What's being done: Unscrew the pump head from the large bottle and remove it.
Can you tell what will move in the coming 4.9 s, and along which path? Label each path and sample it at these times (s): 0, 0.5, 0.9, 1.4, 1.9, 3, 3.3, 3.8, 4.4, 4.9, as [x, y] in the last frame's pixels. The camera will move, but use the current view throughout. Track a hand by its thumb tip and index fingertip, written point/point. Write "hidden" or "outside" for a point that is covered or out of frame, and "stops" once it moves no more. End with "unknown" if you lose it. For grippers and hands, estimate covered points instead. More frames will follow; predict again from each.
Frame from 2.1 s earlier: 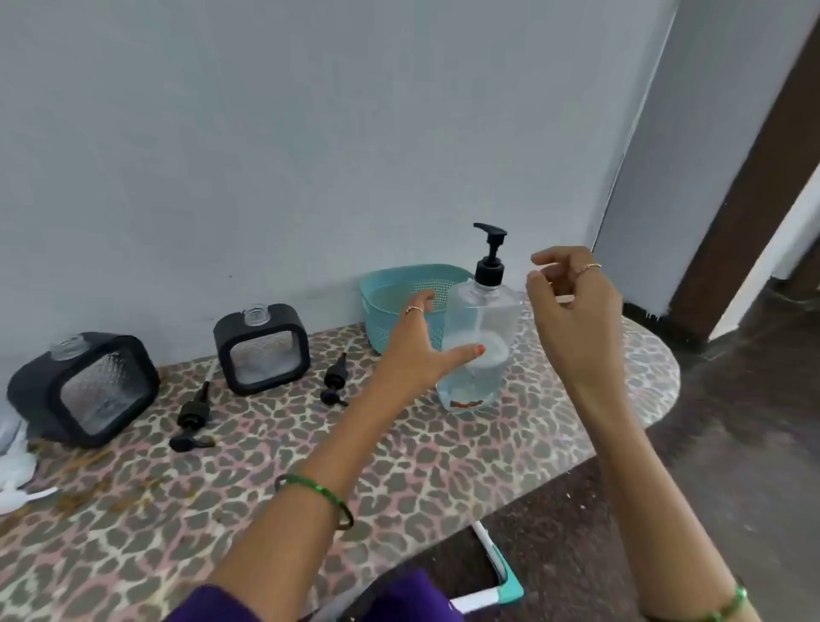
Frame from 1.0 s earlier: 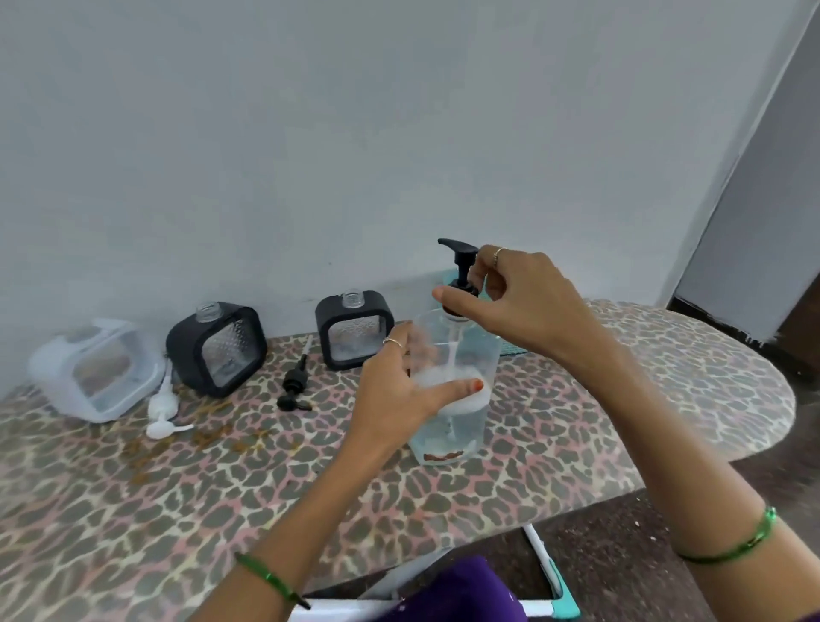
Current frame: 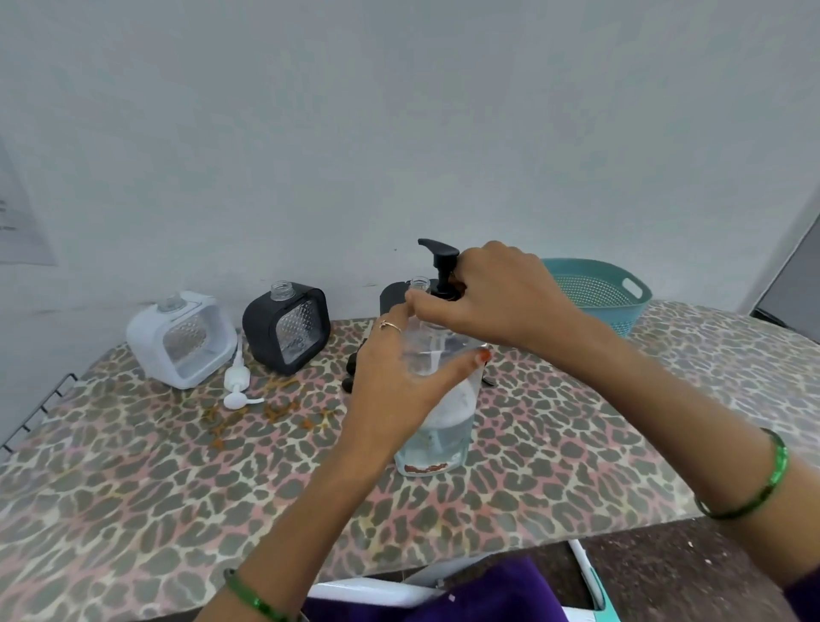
black pump head with long tube: [443, 280] [441, 279] [439, 292] [436, 293] [432, 298] [451, 287] [446, 283] [446, 282] [437, 234] [494, 145]
left hand: [489, 353]/[444, 300] [472, 351]/[439, 317] [471, 355]/[451, 291] [472, 358]/[446, 313] [467, 370]/[444, 320] [483, 355]/[454, 310] [478, 350]/[447, 308] [477, 349]/[447, 305] [477, 356]/[444, 313] [479, 357]/[445, 313]
right hand: [410, 289]/[480, 296] [406, 298]/[448, 311] [450, 302]/[413, 293] [432, 311]/[436, 292] [470, 257]/[424, 273] [441, 316]/[455, 296] [402, 264]/[418, 250] [420, 295]/[409, 265] [418, 242]/[437, 250] [479, 145]/[474, 155]

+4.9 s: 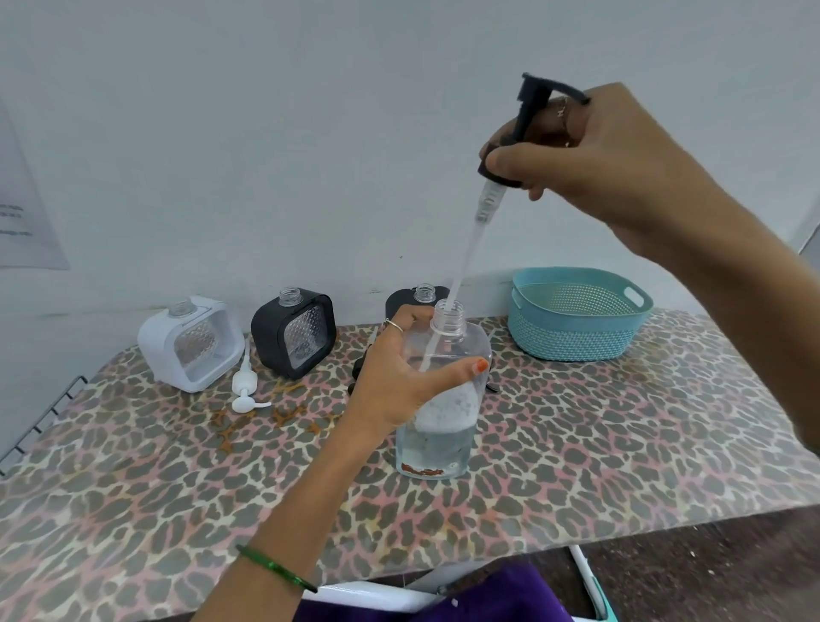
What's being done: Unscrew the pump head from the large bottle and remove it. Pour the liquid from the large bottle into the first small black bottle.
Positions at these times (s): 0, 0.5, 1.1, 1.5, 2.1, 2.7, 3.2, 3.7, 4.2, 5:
large clear plastic bottle: [441, 399] [442, 401] [442, 400] [439, 399] [439, 396] [441, 396] [441, 395] [441, 395] [480, 393] [508, 392]
black pump head with long tube: [504, 160] [524, 146] [749, 106] [722, 313] [682, 402] [671, 409] [666, 403] stops
small black square bottle: [410, 301] [410, 301] [410, 301] [410, 301] [410, 301] [410, 301] [410, 301] [410, 301] [410, 301] [430, 321]
left hand: [485, 364]/[452, 320] [487, 366]/[451, 321] [485, 369]/[443, 312] [472, 398]/[425, 320] [473, 418]/[418, 342] [473, 416]/[417, 338] [472, 417]/[416, 340] [390, 372]/[415, 360] [401, 363]/[393, 339] [433, 325]/[404, 291]
right hand: [489, 160]/[483, 169] [508, 139]/[502, 151] [752, 80]/[737, 94] [724, 295]/[717, 303] [669, 387]/[682, 406] [671, 380]/[699, 429] [572, 390]/[587, 401] [426, 427]/[446, 357] [452, 411]/[479, 355] [478, 410]/[506, 361]

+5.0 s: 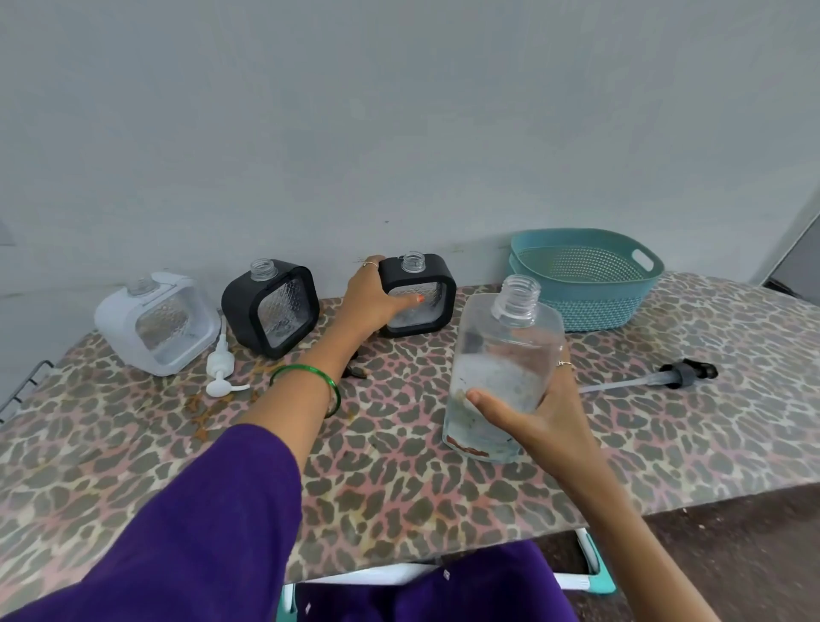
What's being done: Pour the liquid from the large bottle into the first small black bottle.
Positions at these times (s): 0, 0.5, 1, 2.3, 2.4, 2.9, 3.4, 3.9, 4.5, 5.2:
large clear plastic bottle: [502, 373] [501, 374] [501, 375] [456, 336] [456, 335] [453, 334] [450, 335] stops
small black square bottle: [416, 295] [388, 294] [336, 441] [322, 438] stops
left hand: [422, 297]/[390, 260] [396, 287]/[358, 268] [356, 413]/[322, 366] [366, 433]/[324, 377] stops
right hand: [468, 396]/[501, 338] [468, 391]/[494, 338] [465, 378]/[504, 320] [459, 379]/[461, 293] [462, 382]/[460, 295] [460, 381]/[457, 292] [463, 384]/[453, 293] [458, 383]/[448, 294] [461, 381]/[447, 292] [458, 376]/[441, 290]

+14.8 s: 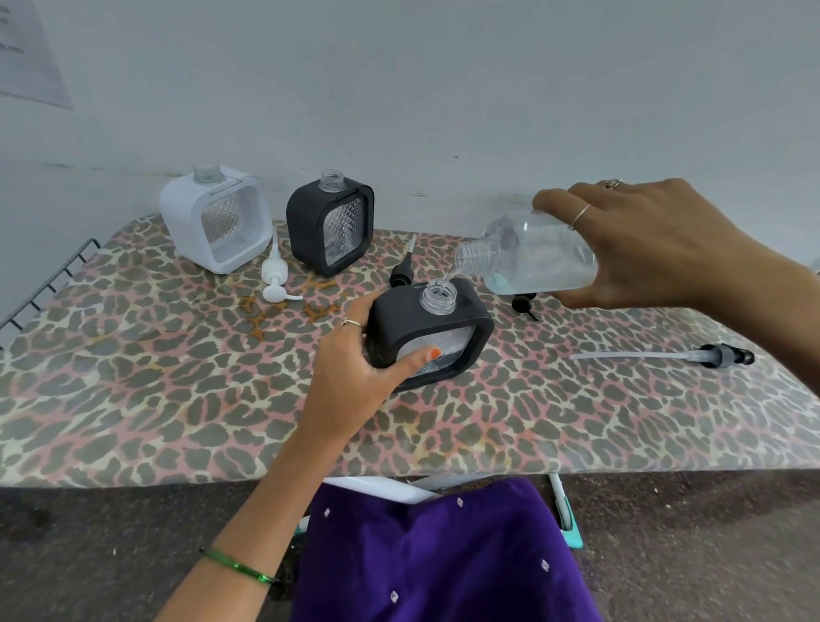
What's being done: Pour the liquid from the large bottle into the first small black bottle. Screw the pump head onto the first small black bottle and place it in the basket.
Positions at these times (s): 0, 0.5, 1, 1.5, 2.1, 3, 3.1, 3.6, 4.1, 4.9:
large clear plastic bottle: [536, 253] [536, 253] [535, 254] [533, 255] [525, 260] [615, 298] [628, 307] [645, 324] [657, 320] [657, 320]
small black pump head: [523, 304] [523, 304] [523, 304] [523, 304] [523, 304] [523, 304] [523, 304] [523, 304] [523, 304] [530, 282]
right hand: [540, 302]/[537, 202] [538, 302]/[537, 201] [541, 306]/[535, 203] [538, 305]/[535, 206] [528, 308]/[529, 209] [580, 289]/[631, 249] [597, 296]/[642, 263] [616, 320]/[639, 296] [662, 314]/[723, 280] [516, 308]/[516, 293]

